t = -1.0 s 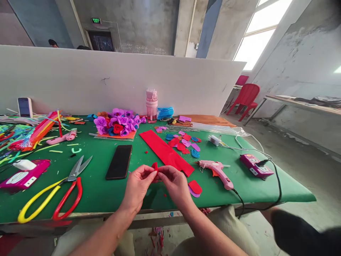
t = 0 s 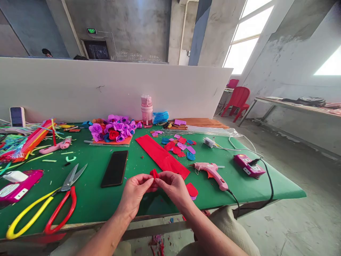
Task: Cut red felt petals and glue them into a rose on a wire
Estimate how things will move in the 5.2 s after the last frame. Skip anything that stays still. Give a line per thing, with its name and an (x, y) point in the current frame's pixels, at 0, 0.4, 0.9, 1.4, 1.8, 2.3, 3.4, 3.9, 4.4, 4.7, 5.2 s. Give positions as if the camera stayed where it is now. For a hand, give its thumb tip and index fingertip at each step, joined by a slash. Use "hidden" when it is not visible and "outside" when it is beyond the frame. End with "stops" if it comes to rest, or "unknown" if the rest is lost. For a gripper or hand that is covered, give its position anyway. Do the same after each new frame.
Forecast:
small bunch of red felt petals: (154, 176) (154, 176) (156, 176) (148, 170) (152, 175) (152, 176) (153, 176) (154, 177) stops
left hand: (156, 179)/(156, 180) (157, 179)/(156, 181) (155, 179)/(155, 180) (148, 172)/(147, 174) (156, 178)/(154, 179) (155, 179)/(155, 181) (156, 177)/(155, 182) (156, 181)/(155, 182) stops
right hand: (156, 179)/(155, 180) (157, 178)/(156, 180) (159, 175)/(158, 180) (168, 170)/(165, 172) (155, 178)/(153, 181) (155, 179)/(154, 181) (156, 179)/(154, 184) stops

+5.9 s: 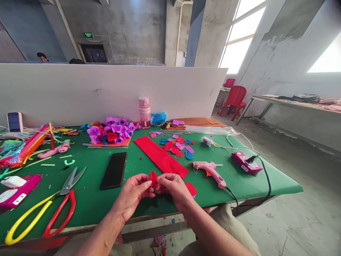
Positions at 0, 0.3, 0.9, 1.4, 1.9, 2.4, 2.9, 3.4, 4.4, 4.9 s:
small bunch of red felt petals: (153, 178) (153, 179) (153, 177) (154, 176) (153, 177) (153, 177) (152, 177) (152, 178) (153, 177) (159, 190)
left hand: (154, 181)/(154, 182) (153, 182)/(153, 182) (153, 181)/(153, 182) (154, 181)/(153, 182) (154, 183)/(155, 182) (155, 182)/(154, 183) (156, 182)/(154, 183) (155, 181)/(153, 182) (153, 182)/(155, 183) (165, 187)/(164, 187)
right hand: (156, 179)/(155, 185) (156, 179)/(155, 184) (156, 177)/(156, 183) (156, 178)/(159, 177) (155, 180)/(155, 180) (155, 181)/(155, 181) (154, 179)/(154, 182) (154, 180)/(154, 182) (154, 180)/(156, 182) (169, 195)/(166, 187)

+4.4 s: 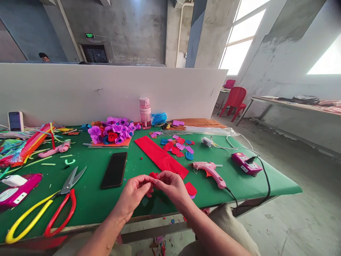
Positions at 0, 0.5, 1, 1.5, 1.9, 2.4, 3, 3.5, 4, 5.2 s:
long red felt strip: (160, 156) (160, 156) (160, 156) (160, 156) (160, 156) (161, 157) (165, 140) (193, 118) (187, 122) (187, 122)
small bunch of red felt petals: (153, 176) (168, 189) (199, 182) (198, 189) (183, 141) (156, 155) stops
red and purple petal stack: (190, 190) (190, 190) (187, 189) (187, 193) (175, 142) hidden hidden hidden hidden hidden
left hand: (152, 181)/(155, 182) (165, 186)/(163, 186) (193, 189)/(196, 183) (185, 189)/(193, 194) (182, 147)/(180, 144) (159, 153)/(164, 150) (163, 135)/(162, 136) (194, 117)/(194, 115) (193, 145)/(194, 142) (143, 157)/(143, 165)
right hand: (154, 179)/(155, 181) (169, 194)/(165, 187) (238, 163)/(232, 161) (231, 175)/(224, 179) (208, 177)/(204, 181) (203, 184)/(200, 188) (203, 189)/(201, 195) unknown

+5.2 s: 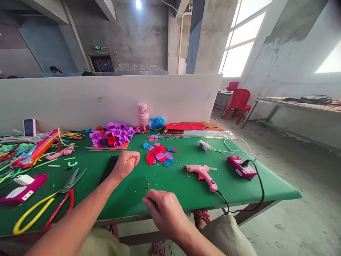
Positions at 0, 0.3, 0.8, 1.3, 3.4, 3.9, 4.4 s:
small bunch of red felt petals: (150, 158) (150, 158) (150, 158) (152, 161) (147, 168) stops
left hand: (135, 159)/(135, 167) (142, 159)/(147, 156) (139, 154)/(147, 155) (147, 162)/(158, 152) (156, 143)/(156, 140) (151, 138)/(150, 135) unknown
right hand: (145, 201)/(146, 208) (141, 203)/(137, 207) (135, 208)/(133, 213) (135, 218)/(140, 222) (150, 193)/(151, 197) (149, 191)/(152, 197) (146, 204)/(151, 206)

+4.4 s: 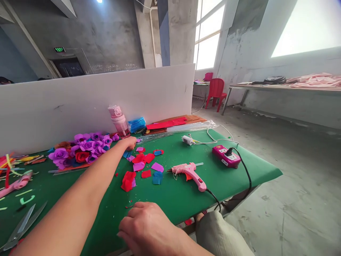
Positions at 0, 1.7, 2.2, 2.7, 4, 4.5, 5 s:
long thin wire: hidden outside outside outside outside (144, 247) (144, 243)
right hand: (122, 239)/(130, 238) outside outside outside outside (130, 255)/outside (133, 251)/(135, 254)

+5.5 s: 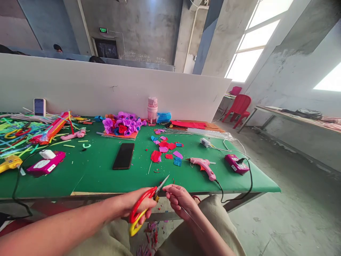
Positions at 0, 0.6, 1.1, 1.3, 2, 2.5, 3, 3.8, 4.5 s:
red and yellow scissors: (148, 201) (87, 162) (83, 166) stops
long thin wire: (182, 208) (176, 170) (171, 156) (167, 160) (167, 160) (167, 160) (167, 160) hidden hidden
short thin wire piece: (150, 167) (150, 167) (151, 154) (153, 153) (147, 152) (158, 156) hidden hidden (155, 152)
small bunch of red felt petals: (156, 156) (156, 156) (156, 156) (156, 156) (156, 156) (156, 156) (166, 142) hidden (155, 147)
single red felt petal: hidden hidden hidden (170, 155) (186, 147) (200, 140) (218, 141) (188, 148) (160, 157)
left hand: (157, 210)/(155, 210) (91, 164)/(84, 168) (149, 163)/(149, 161) (144, 160)/(148, 161) (142, 158)/(146, 160) (151, 159)/(157, 162) (166, 149)/(166, 152) unknown
right hand: (166, 188)/(165, 190) (175, 151)/(176, 152) (170, 143)/(168, 143) (175, 143)/(173, 143) (174, 151)/(172, 152) (200, 142)/(200, 140) (218, 141)/(218, 141) (192, 148)/(189, 149) (162, 162)/(161, 164)

